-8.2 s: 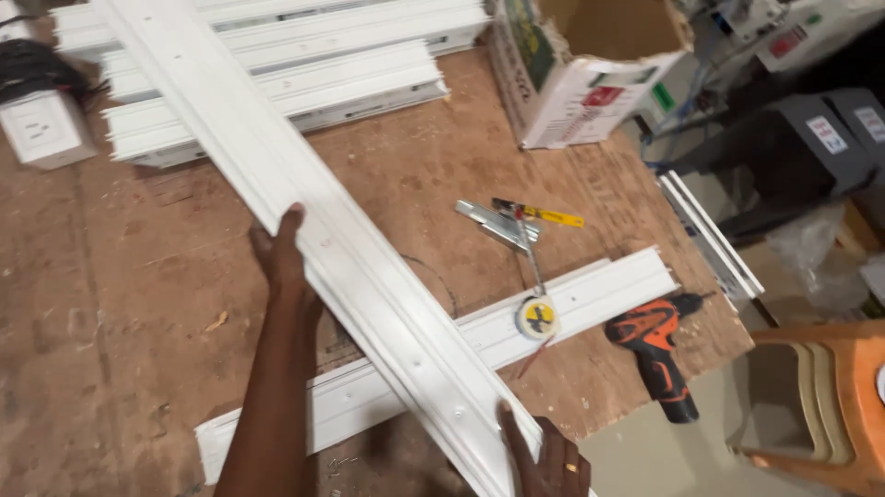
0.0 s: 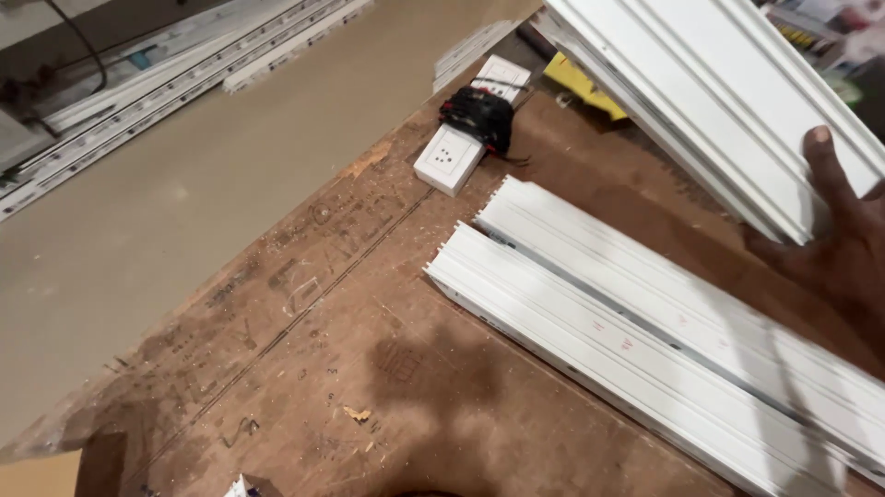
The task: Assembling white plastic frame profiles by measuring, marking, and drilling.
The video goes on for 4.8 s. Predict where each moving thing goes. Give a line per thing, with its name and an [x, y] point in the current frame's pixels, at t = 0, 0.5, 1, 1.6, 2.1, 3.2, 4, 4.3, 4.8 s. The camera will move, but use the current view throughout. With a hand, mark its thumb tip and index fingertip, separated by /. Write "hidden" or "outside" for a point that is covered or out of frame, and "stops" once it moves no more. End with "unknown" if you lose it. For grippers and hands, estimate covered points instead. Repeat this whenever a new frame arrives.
white plastic profile with red marks: hidden [527, 118] outside outside outside outside stops

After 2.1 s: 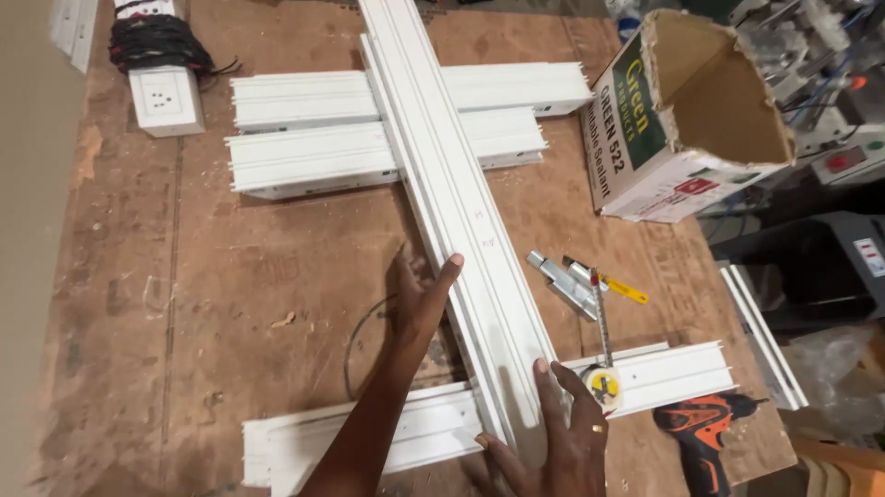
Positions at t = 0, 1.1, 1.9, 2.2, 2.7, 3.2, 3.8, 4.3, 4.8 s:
white plastic profile with red marks: [459, 221] [476, 255] [476, 255] [476, 255] [476, 255] [480, 261] [473, 245] stops
short steel channel insert: [571, 291] [571, 291] [571, 291] [566, 301] [602, 330] outside outside outside outside
small silver screws: hidden hidden hidden hidden hidden [491, 371] [558, 362] stops
left hand: [456, 264]/[408, 247] outside/[331, 481] [472, 401]/[458, 389] [467, 397]/[452, 386] [466, 399]/[449, 383] [501, 377]/[495, 353] [576, 359]/[576, 338] stops
right hand: [488, 441]/[549, 363] outside [601, 351]/[603, 324] [578, 321]/[584, 313] [627, 357]/[628, 339] outside outside outside outside

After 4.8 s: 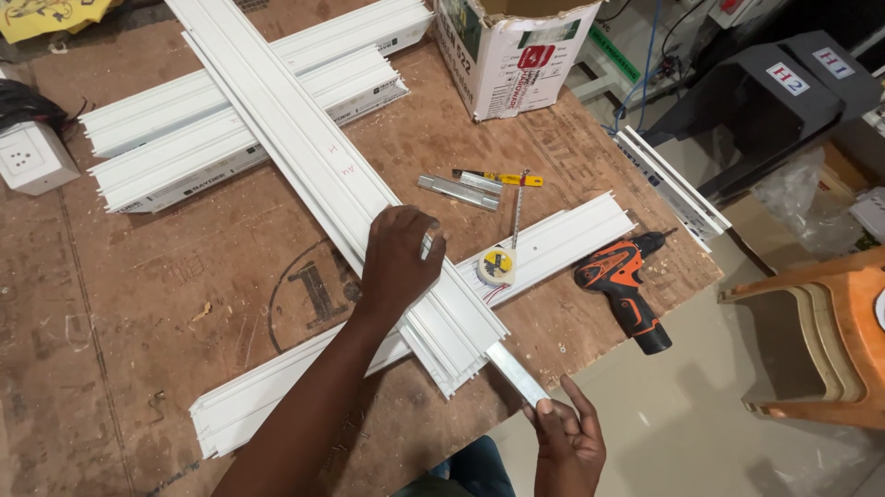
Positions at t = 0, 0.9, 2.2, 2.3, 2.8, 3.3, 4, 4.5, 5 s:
short steel channel insert: [517, 376] [492, 353] hidden hidden hidden hidden hidden hidden hidden
blue and yellow tape measure: [496, 266] [496, 266] [496, 266] [496, 266] [496, 266] [493, 264] [612, 423] [605, 482] outside
right hand: [543, 404]/[562, 382] [498, 348]/[494, 341] [492, 347]/[496, 323] [491, 346]/[496, 323] [500, 340]/[503, 320] [470, 277]/[498, 238] [588, 424]/[599, 387] [578, 465]/[590, 444] [589, 477]/[599, 460]

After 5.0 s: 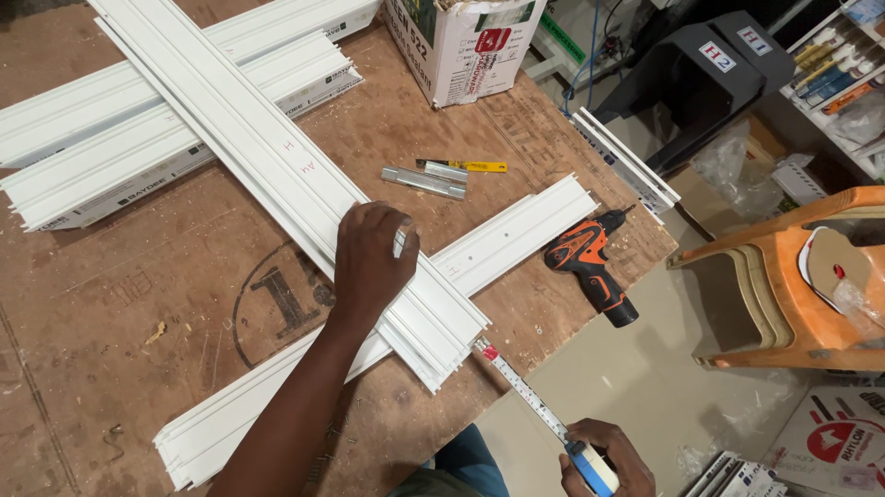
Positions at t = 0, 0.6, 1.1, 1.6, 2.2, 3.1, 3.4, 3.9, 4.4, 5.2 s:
blue and yellow tape measure: [593, 468] [569, 450] [537, 414] [503, 380] [481, 354] [533, 398] [545, 405] [562, 413] [524, 394] [503, 360]
left hand: [413, 234]/[406, 220] [412, 233]/[404, 219] [411, 232]/[404, 221] [407, 229]/[399, 217] [403, 229]/[394, 215] [403, 230]/[395, 217] [369, 264]/[356, 234] [342, 463]/[339, 426] [343, 441]/[346, 426] [374, 393]/[376, 381]
right hand: [568, 451]/[576, 434] [545, 440]/[552, 422] [514, 409]/[521, 388] [485, 377]/[493, 356] [471, 357]/[476, 334] [511, 393]/[522, 375] unknown

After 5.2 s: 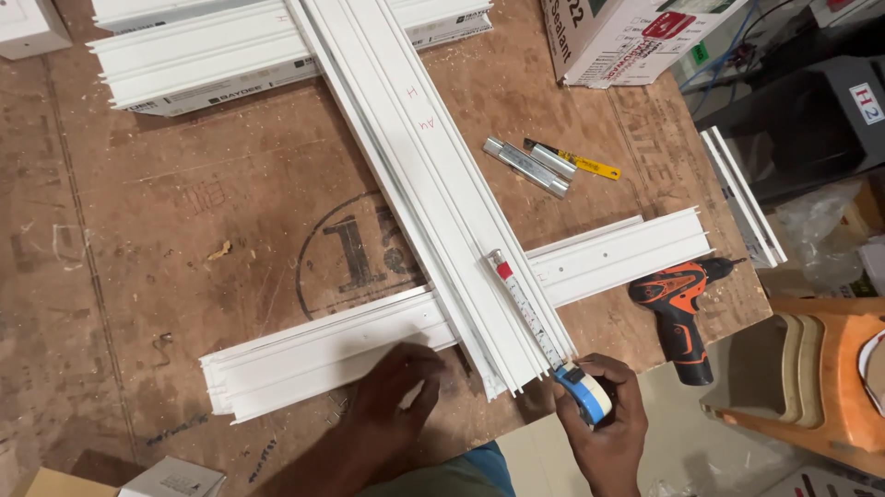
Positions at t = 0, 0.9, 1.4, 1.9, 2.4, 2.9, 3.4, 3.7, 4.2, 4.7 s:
blue and yellow tape measure: [584, 393] [579, 387] [577, 383] [575, 380] [640, 324] [584, 269] stops
orange and black cordless drill: [672, 302] [672, 302] [672, 302] [672, 302] [672, 302] [672, 302] [661, 291] [669, 289] [749, 272] [614, 221]
small silver screws: hidden [463, 229] [465, 232] [468, 229] [471, 239] [469, 250] [468, 250] [467, 249] [470, 241] [473, 238]
left hand: [437, 382]/[443, 371] [485, 230]/[492, 218] [485, 233]/[491, 224] [487, 237]/[501, 199] [486, 243]/[506, 198] [485, 247]/[499, 236] [488, 242]/[499, 232] [485, 243]/[497, 233] [482, 245]/[495, 194] [477, 248]/[495, 191]
right hand: [560, 391]/[585, 368] [553, 382]/[579, 358] [553, 378]/[577, 356] [548, 375]/[575, 355] [613, 310]/[645, 299] [622, 262]/[637, 253] [643, 326]/[699, 291] [650, 315]/[716, 271] [698, 305]/[722, 249] [593, 274]/[581, 209]

